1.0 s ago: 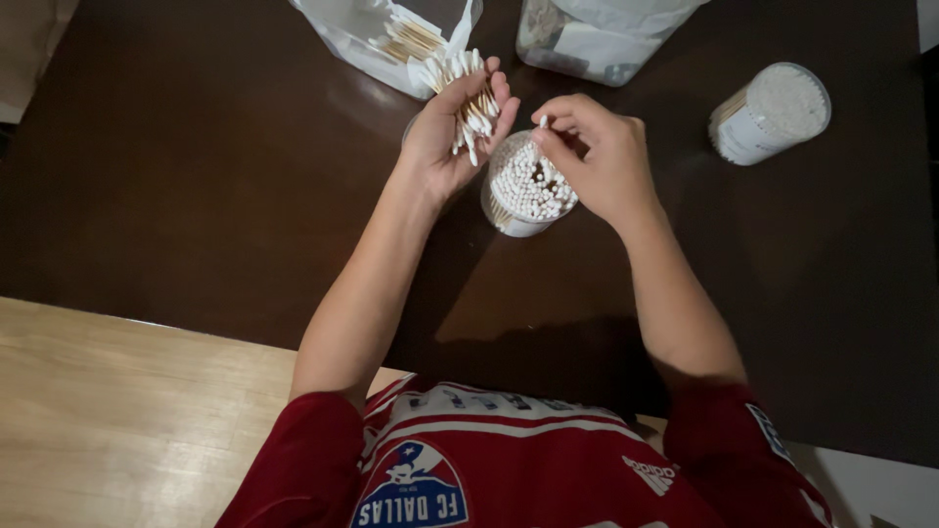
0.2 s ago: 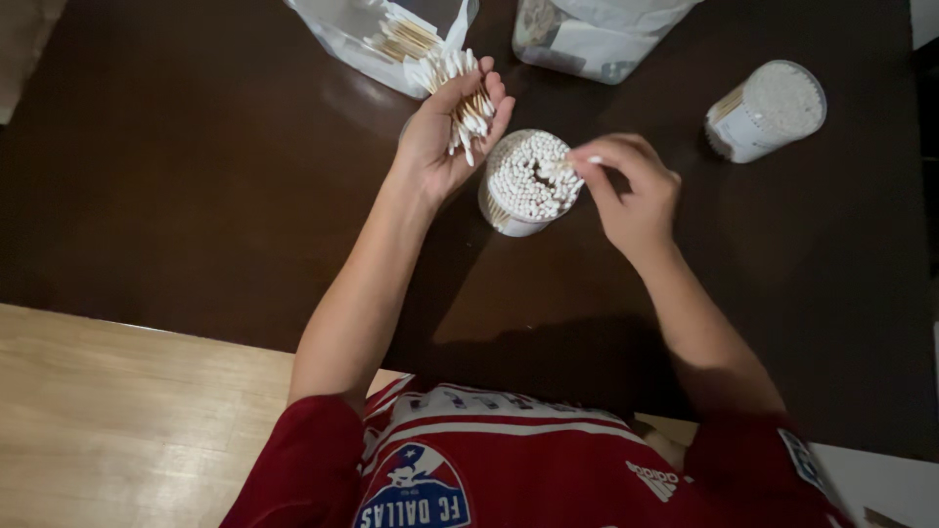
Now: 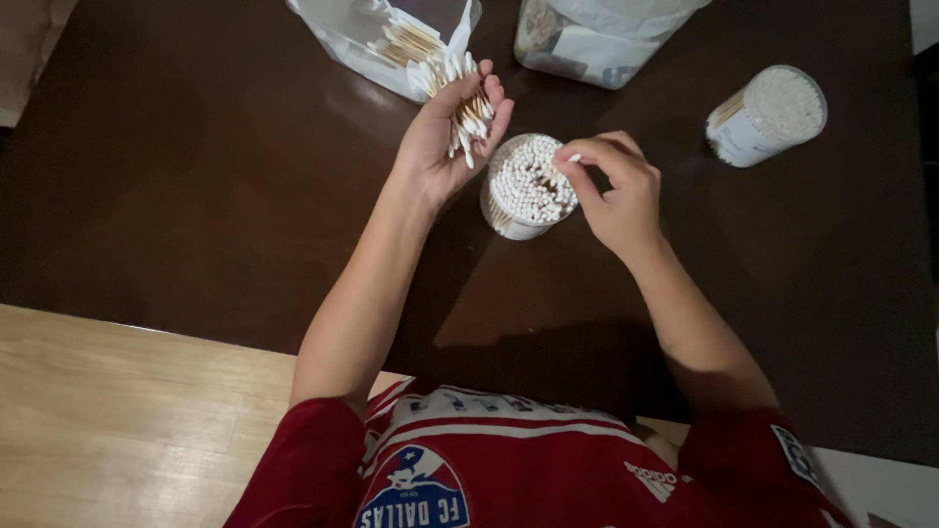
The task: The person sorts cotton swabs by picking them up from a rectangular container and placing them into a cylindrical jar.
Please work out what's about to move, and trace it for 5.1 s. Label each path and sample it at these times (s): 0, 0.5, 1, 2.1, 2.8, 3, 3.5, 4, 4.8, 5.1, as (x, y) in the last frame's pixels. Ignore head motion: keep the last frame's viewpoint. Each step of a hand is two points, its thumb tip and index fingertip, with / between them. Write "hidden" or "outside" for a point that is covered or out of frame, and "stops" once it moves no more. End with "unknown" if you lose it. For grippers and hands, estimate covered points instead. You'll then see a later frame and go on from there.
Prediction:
large bunch of cotton swabs: (464, 107) (472, 108) (471, 111) (477, 115) (479, 116) (481, 115) (483, 114) (487, 111) (487, 112) (501, 119)
left hand: (470, 77)/(485, 67) (479, 83)/(493, 73) (484, 88)/(497, 78) (490, 94)/(501, 86) (495, 96)/(504, 87) (499, 98)/(506, 86) (501, 98)/(508, 87) (506, 94)/(514, 85) (494, 84)/(515, 78) (498, 73)/(540, 94)
right hand: (562, 160)/(565, 151) (546, 186)/(523, 160) (513, 199)/(513, 138) (554, 235)/(557, 173) (560, 243)/(541, 181) (572, 242)/(548, 184) (569, 247)/(562, 190) (562, 250)/(556, 189) (569, 186)/(553, 127) (535, 139)/(517, 105)

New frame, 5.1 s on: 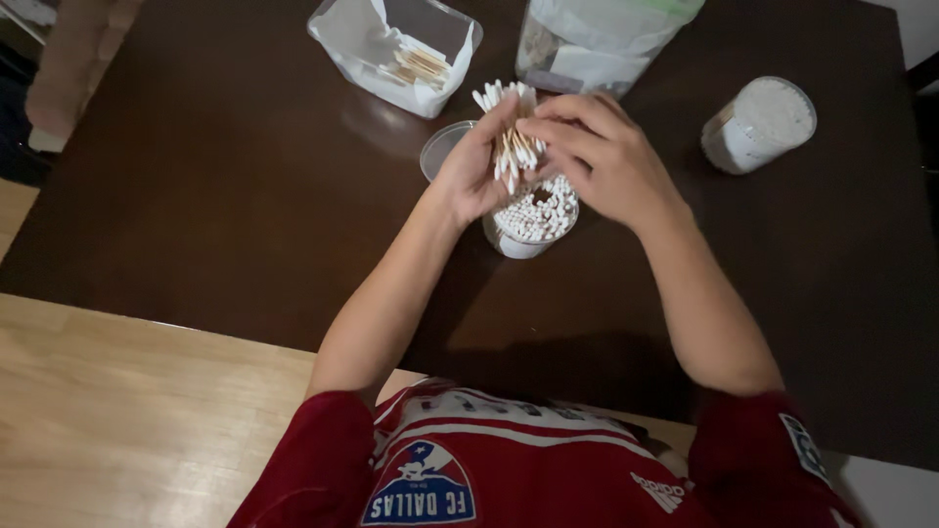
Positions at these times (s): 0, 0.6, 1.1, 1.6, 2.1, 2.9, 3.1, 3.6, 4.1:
large bunch of cotton swabs: (511, 135) (512, 129) (514, 130) (506, 125) (493, 122) stops
small bunch of cotton swabs: hidden hidden (540, 117) (552, 101) (578, 74) hidden hidden hidden hidden
left hand: (507, 91)/(548, 110) (508, 98)/(543, 108) (524, 97)/(553, 117) (533, 113)/(544, 108) (505, 102)/(521, 111) stops
right hand: (544, 153)/(526, 121) (521, 116)/(535, 114) (531, 116)/(527, 130) (540, 99)/(538, 101) (571, 90)/(570, 94) (586, 183)/(572, 178) (581, 184)/(575, 181) (569, 185)/(551, 183) (561, 180)/(548, 168)

